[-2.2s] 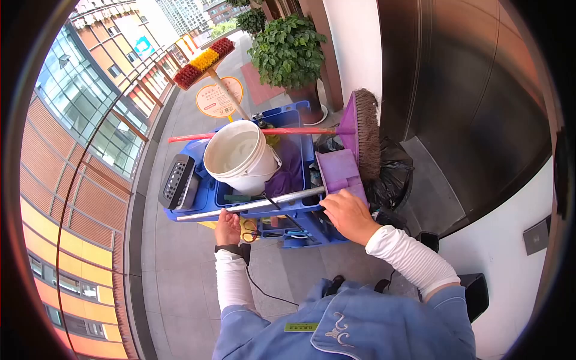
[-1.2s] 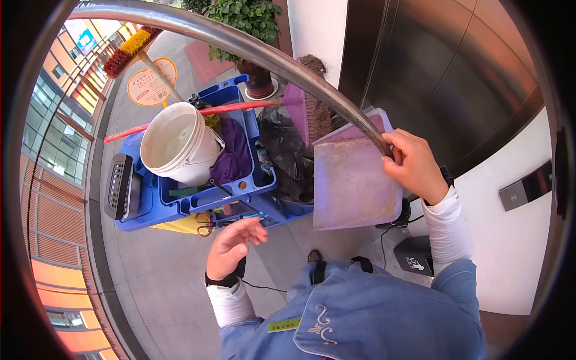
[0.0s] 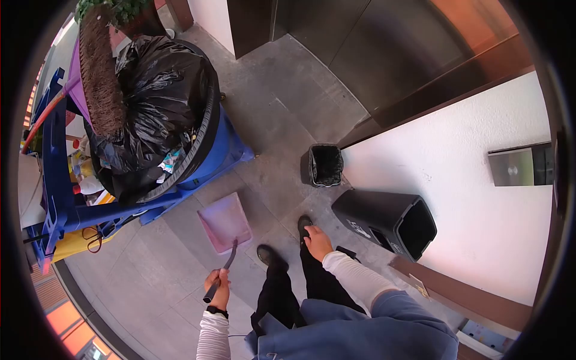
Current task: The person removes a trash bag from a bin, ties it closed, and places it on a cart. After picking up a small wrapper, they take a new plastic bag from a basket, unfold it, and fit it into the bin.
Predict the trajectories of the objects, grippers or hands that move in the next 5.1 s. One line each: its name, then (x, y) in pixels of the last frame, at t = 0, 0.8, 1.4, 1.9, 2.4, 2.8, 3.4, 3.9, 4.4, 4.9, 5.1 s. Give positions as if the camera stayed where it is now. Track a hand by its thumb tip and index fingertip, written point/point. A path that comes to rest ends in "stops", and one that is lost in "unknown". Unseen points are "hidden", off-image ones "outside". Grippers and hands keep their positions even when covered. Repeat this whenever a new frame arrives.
small black bin: (322, 166) (324, 174) (289, 215) (272, 224) (274, 230) (274, 231) (276, 231) (270, 230) stops
black trash bag: (326, 166) (326, 169) (292, 203) (264, 223) (269, 232) (268, 233) (270, 234) (262, 229) (262, 231) (266, 234) (267, 235)
left hand: (223, 270)/(227, 275) (215, 264)/(217, 267) (278, 262)/(271, 260) (271, 241)/(272, 246) (275, 253)/(273, 255) (274, 253)/(272, 256) (274, 255)/(274, 258) (254, 242)/(263, 241) (283, 245)/(278, 239) (275, 254)/(274, 255) (277, 255)/(278, 257)
right hand: (306, 237)/(307, 226) (319, 193)/(318, 192) (299, 231)/(302, 227) (281, 244)/(282, 244) (288, 232)/(291, 228) (284, 226)/(286, 223) (290, 226)/(289, 223) (286, 234)/(289, 233) (286, 239)/(283, 235) stops

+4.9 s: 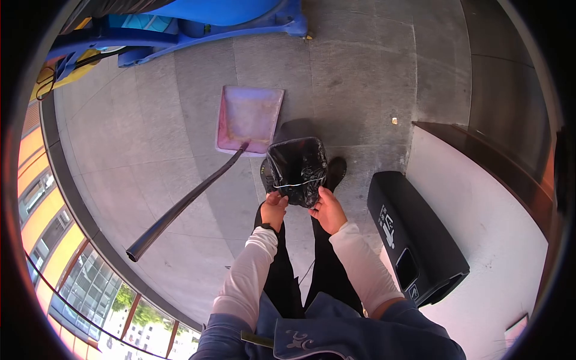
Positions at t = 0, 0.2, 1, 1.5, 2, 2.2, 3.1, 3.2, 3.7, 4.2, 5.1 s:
black trash bag: (297, 169) (298, 170) (299, 171) (302, 166) (303, 168) (309, 168) (309, 167) (310, 166) (306, 165) stops
left hand: (284, 196)/(281, 194) (286, 198)/(286, 200) (264, 191)/(265, 189) (264, 168)/(263, 167) (276, 190)/(278, 184) (324, 202)/(324, 194) (323, 196)/(323, 194) stops
right hand: (320, 191)/(316, 189) (318, 195)/(318, 191) (337, 194)/(335, 187) (334, 188)/(332, 188) (332, 196)/(334, 188) (330, 201)/(333, 192) (336, 197)/(341, 193) (337, 196)/(342, 194) (329, 198)/(332, 197) stops

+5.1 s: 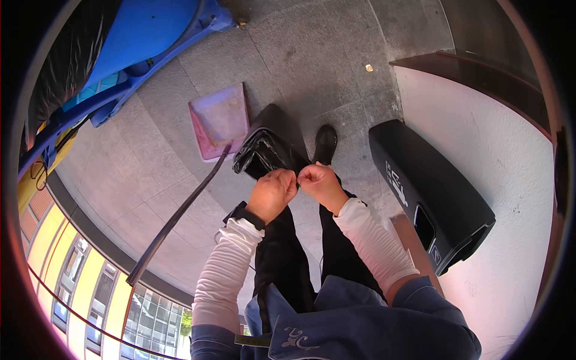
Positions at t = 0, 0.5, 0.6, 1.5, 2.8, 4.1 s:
black trash bag: (265, 152) (265, 152) (265, 152) (264, 150) (263, 149) (240, 207)
left hand: (292, 182)/(290, 180) (290, 181)/(289, 181) (288, 182)/(288, 180) (284, 178)/(284, 178) (283, 165)/(281, 161) (235, 251)/(235, 245)
right hand: (299, 181)/(301, 182) (297, 180)/(297, 180) (296, 180)/(296, 180) (293, 177)/(294, 177) (283, 188)/(289, 177) (302, 185)/(298, 185)

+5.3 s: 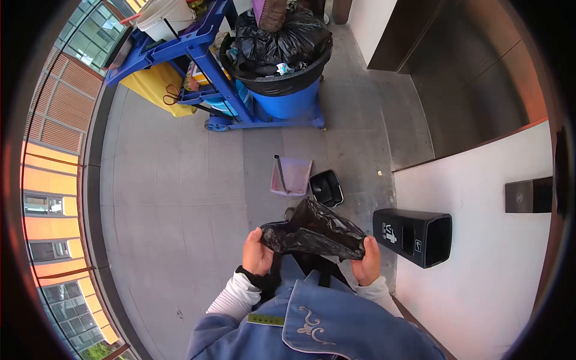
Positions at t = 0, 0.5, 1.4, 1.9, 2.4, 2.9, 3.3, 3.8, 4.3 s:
black trash bag: (312, 231) (231, 198) (201, 36) (231, 39) (249, 43) (256, 46) (265, 56) (259, 51) (252, 38)
left hand: (258, 227)/(266, 227) (172, 188)/(179, 191) (170, 64)/(182, 67) (198, 47)/(211, 56) (200, 44)/(215, 47) (210, 38)/(226, 37) (209, 28)/(225, 26) (204, 29)/(220, 27) (197, 24)/(214, 20)
right hand: (368, 238)/(362, 238) (349, 164)/(339, 166) outside (208, 45)/(214, 17) (251, 85)/(252, 84) (244, 67)/(245, 69) (261, 69)/(269, 65) (256, 67)/(267, 65) (261, 58)/(266, 58)

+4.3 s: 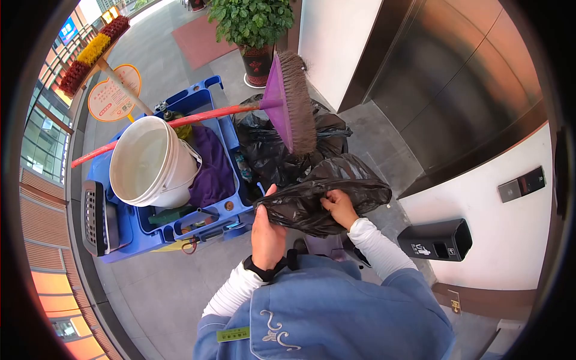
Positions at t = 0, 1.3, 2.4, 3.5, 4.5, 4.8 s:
black trash bag: (324, 193) (297, 178) (297, 174) (292, 173) (300, 178) (299, 177)
small green wrapper: hidden (331, 185) (310, 184) (311, 173) (315, 168) (314, 167)
left hand: (260, 204)/(274, 186) (266, 205)/(268, 198) (284, 198)/(280, 187) (286, 190)/(283, 188) (295, 192)/(294, 195) (295, 193)/(294, 197)
right hand: (321, 199)/(322, 195) (350, 186)/(352, 179) (319, 181)/(319, 178) (323, 163)/(323, 163) (321, 158)/(320, 159) (318, 157)/(318, 159)

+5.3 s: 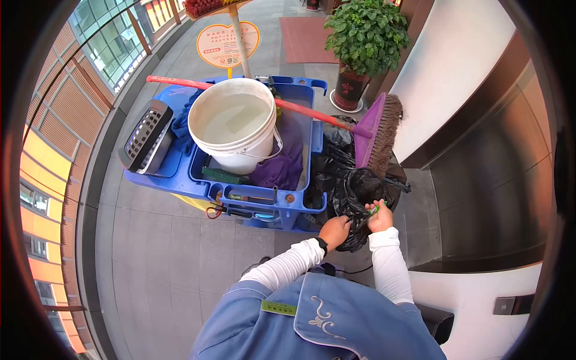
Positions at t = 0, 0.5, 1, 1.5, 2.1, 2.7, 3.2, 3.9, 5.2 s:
black trash bag: (356, 205) (361, 215) (346, 179) (332, 182) (324, 175) (332, 172) stops
small green wrapper: (373, 210) (395, 200) (409, 226) (414, 260) (396, 245) (357, 219) (324, 196) (177, 182) hidden
left hand: (350, 222)/(347, 223) (344, 227)/(340, 229) (319, 194)/(312, 184) (316, 200)/(304, 190) (326, 201)/(322, 190) (317, 234)/(306, 214) (300, 256)/(297, 244) (250, 258)/(248, 251) (249, 263)/(247, 257)
right hand: (386, 199)/(378, 200) (424, 186)/(412, 189) (431, 213)/(424, 214) (434, 250)/(427, 252) (413, 228)/(408, 230) (317, 204)/(314, 201) (328, 200)/(321, 185) (186, 210)/(176, 202) (317, 221)/(327, 190)

